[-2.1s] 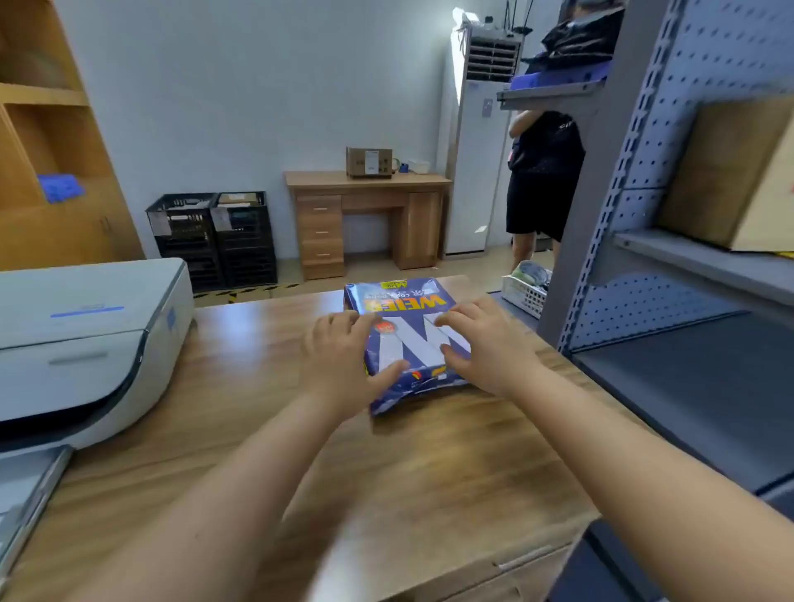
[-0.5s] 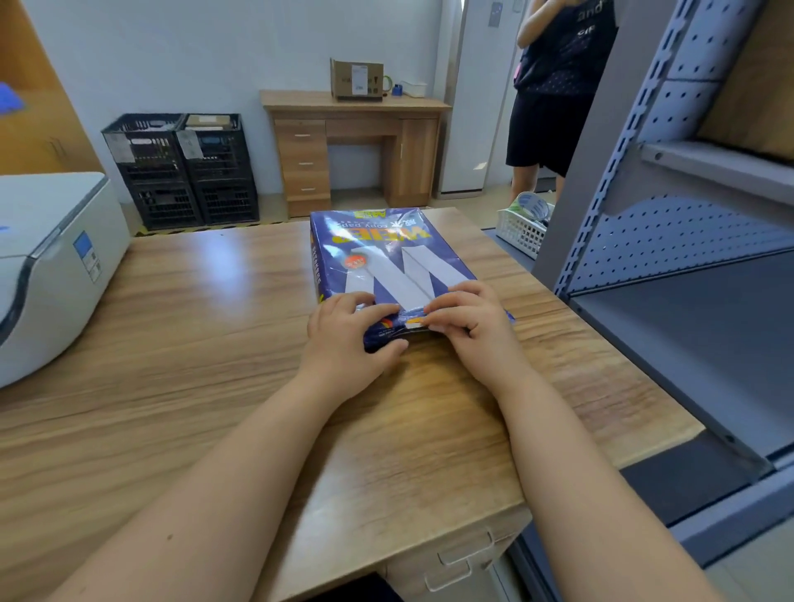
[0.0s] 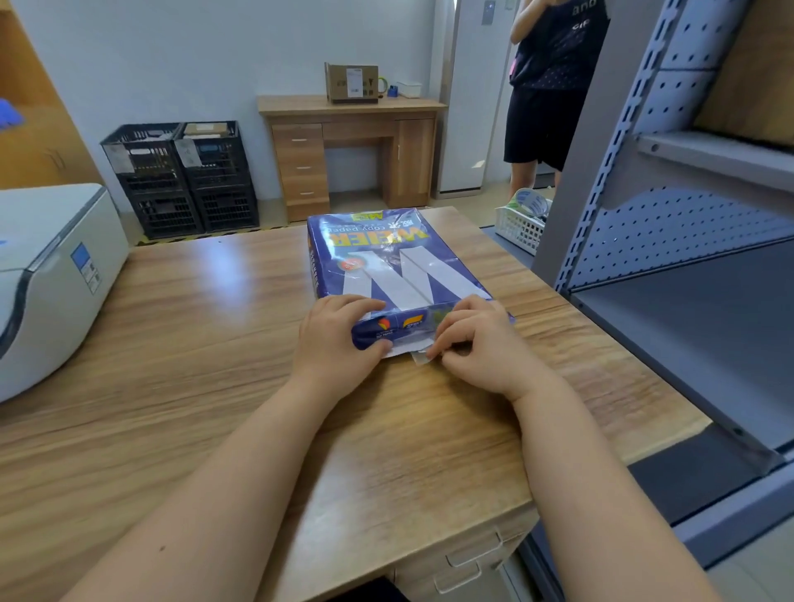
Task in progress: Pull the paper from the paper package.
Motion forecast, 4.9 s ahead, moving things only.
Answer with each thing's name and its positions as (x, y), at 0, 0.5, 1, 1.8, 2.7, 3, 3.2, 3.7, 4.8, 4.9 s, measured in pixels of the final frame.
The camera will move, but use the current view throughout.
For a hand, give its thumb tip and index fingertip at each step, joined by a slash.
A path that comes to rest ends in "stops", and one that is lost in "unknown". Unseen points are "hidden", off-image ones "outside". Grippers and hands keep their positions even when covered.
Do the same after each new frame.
blue copy paper package: (397, 273) (390, 272) (387, 263) (385, 260) (383, 258) (385, 260) (384, 258) (390, 269) stops
white paper sheets: hidden hidden (396, 314) (402, 313) (405, 304) (407, 314) (408, 314) (429, 338) (458, 373) (456, 372)
left hand: (387, 344)/(382, 307) (376, 323)/(376, 319) (372, 293)/(371, 296) (376, 304)/(392, 306) (391, 311)/(389, 302) (388, 324)/(384, 316) (390, 321)/(381, 326) (399, 360)/(393, 360) (414, 426)/(409, 394) (404, 413)/(358, 344)
right hand: (441, 351)/(425, 356) (490, 315)/(455, 306) (422, 296)/(406, 295) (414, 306)/(413, 297) (422, 296)/(421, 299) (426, 299)/(429, 303) (428, 307)/(429, 310) (467, 349)/(463, 342) (529, 358)/(522, 340) (528, 361)/(516, 343)

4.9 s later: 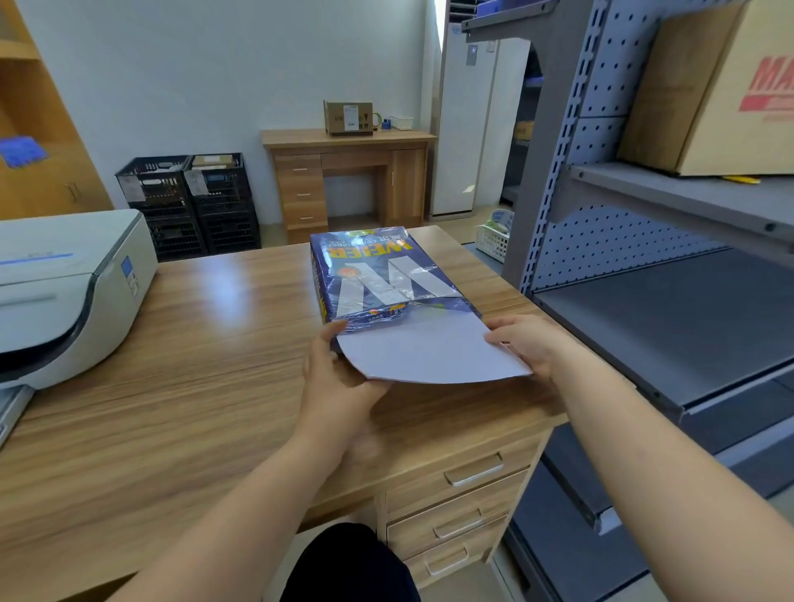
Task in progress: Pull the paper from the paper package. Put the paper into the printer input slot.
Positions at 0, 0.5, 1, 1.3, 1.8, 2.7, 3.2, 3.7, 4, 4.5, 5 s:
white paper sheets: (429, 349) (427, 361) (430, 364) (434, 369) (438, 369) (446, 411) (467, 440) (448, 445) (397, 427) (268, 367) (125, 366)
left hand: (387, 375)/(351, 322) (334, 358)/(349, 349) (351, 391)/(361, 358) (352, 373)/(366, 367) (355, 392)/(371, 373) (354, 408)/(369, 400) (359, 431)/(375, 422) (330, 439)/(343, 426) (280, 421)/(299, 406) (150, 369)/(182, 341) outside/(23, 353)
right hand: (489, 342)/(481, 330) (487, 345)/(480, 328) (488, 343)/(483, 338) (498, 354)/(489, 349) (506, 352)/(500, 359) (521, 390)/(510, 383) (563, 413)/(544, 397) (559, 425)/(540, 403) (505, 405)/(489, 388) (366, 332)/(359, 319) (219, 319)/(221, 308)

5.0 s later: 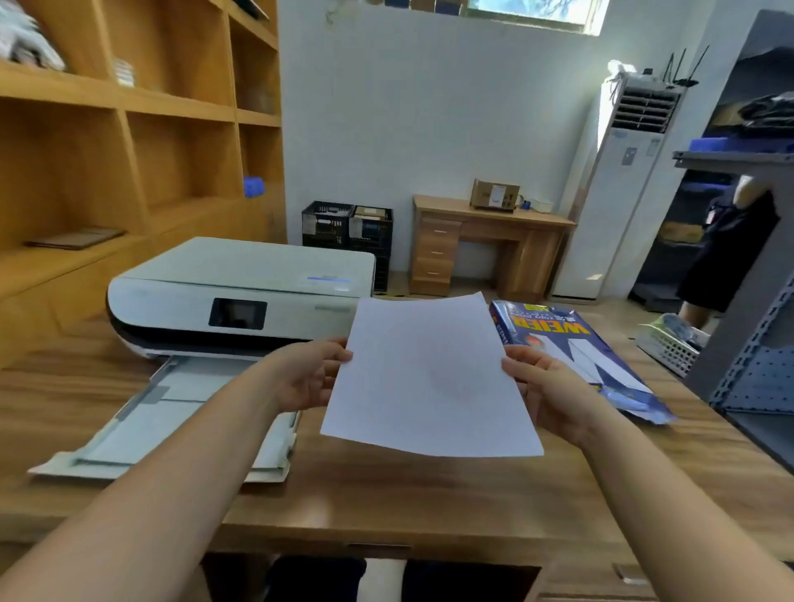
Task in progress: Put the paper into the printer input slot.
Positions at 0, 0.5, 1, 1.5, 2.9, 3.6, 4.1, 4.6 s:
white paper sheets: (427, 376) (352, 367) (267, 395) (190, 460) (177, 461) (188, 433) (189, 428) (199, 410)
left hand: (351, 359)/(366, 348) (270, 347)/(288, 336) (171, 384)/(194, 369) (84, 457)/(105, 441) (68, 469)/(88, 459) (78, 445)/(88, 455) (62, 462)/(79, 454) (79, 448)/(97, 433)
right hand: (499, 361)/(491, 351) (421, 354)/(416, 344) (343, 376)/(342, 371) (273, 436)/(278, 425) (251, 475)/(247, 479) (250, 469)/(240, 474) (242, 458)/(244, 468) (251, 443)/(255, 441)

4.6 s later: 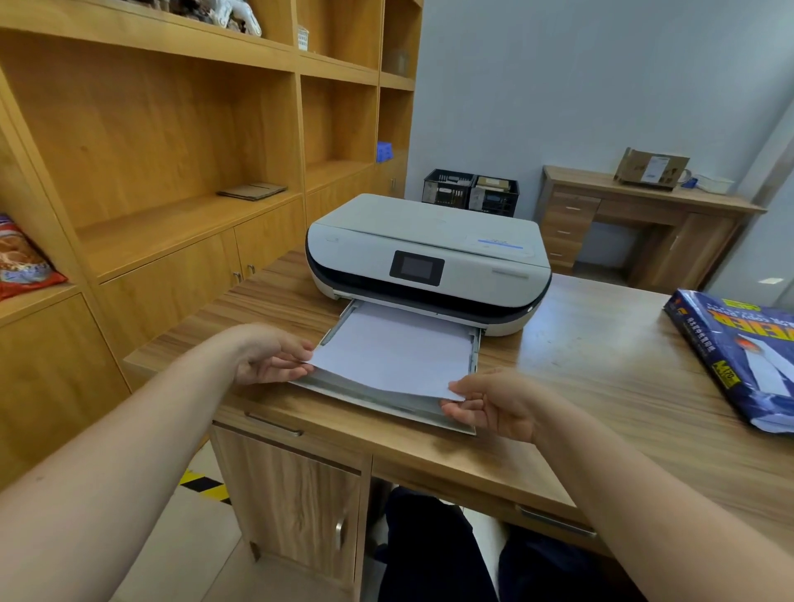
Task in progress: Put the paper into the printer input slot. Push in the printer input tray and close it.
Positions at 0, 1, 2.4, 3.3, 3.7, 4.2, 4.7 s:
left hand: (307, 365)/(316, 355) (304, 345)/(301, 350) (335, 375)/(328, 360) (336, 334)/(341, 331) (311, 292)/(341, 306) (321, 308)/(349, 309) (320, 314)/(349, 312)
right hand: (449, 392)/(448, 391) (484, 367)/(483, 369) (442, 411)/(446, 389) (475, 367)/(471, 357) (497, 355)/(486, 327) (494, 369)/(482, 333) (496, 372)/(473, 336)

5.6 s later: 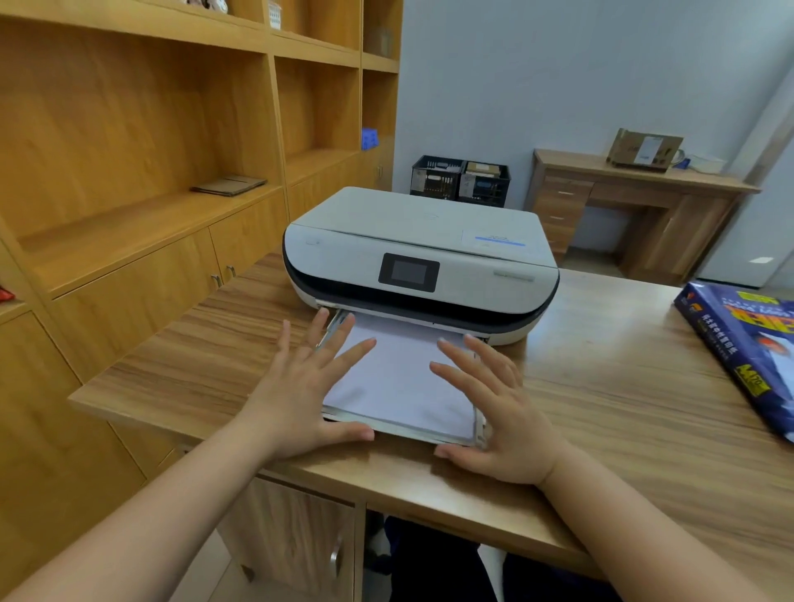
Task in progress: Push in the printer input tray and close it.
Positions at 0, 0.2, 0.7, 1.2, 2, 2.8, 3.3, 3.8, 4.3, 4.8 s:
light grey printer input tray: (395, 429) (402, 422) (413, 377) (414, 362) (414, 360) (417, 348) (418, 339) (417, 331) (421, 327) (420, 325)
left hand: (375, 430)/(371, 334) (379, 413)/(378, 326) (396, 363)/(394, 298) (399, 348)/(395, 286) (403, 352)/(388, 287) (406, 340)/(396, 273) (410, 333)/(392, 259) (409, 328)/(393, 258) stops
right hand: (432, 439)/(434, 358) (436, 418)/(447, 351) (444, 402)/(452, 343) (436, 366)/(454, 305) (433, 361)/(453, 307) (439, 349)/(454, 303) (438, 345)/(454, 289) (436, 334)/(456, 284) stops

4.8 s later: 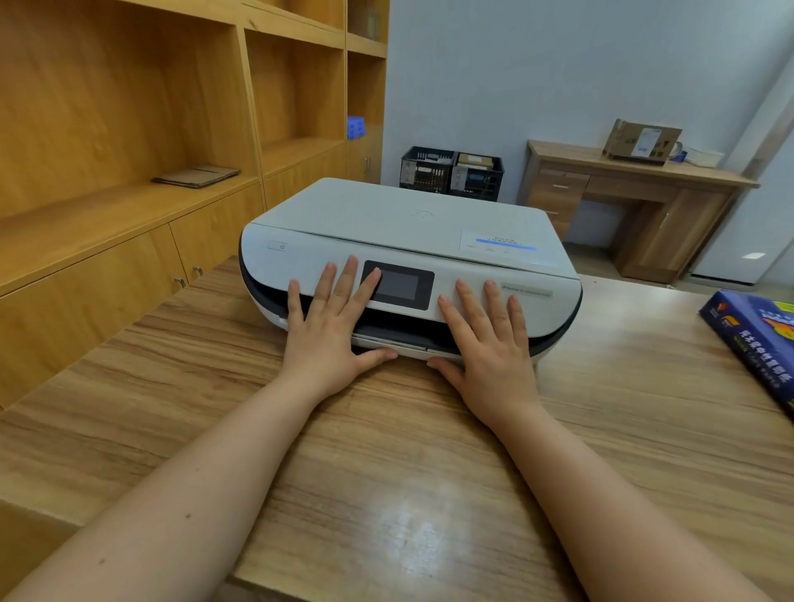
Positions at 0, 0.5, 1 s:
left hand: (397, 347)/(370, 264) (394, 350)/(372, 266) (433, 308)/(391, 242)
right hand: (434, 355)/(450, 296) (437, 370)/(447, 301) (619, 270)/(616, 233)

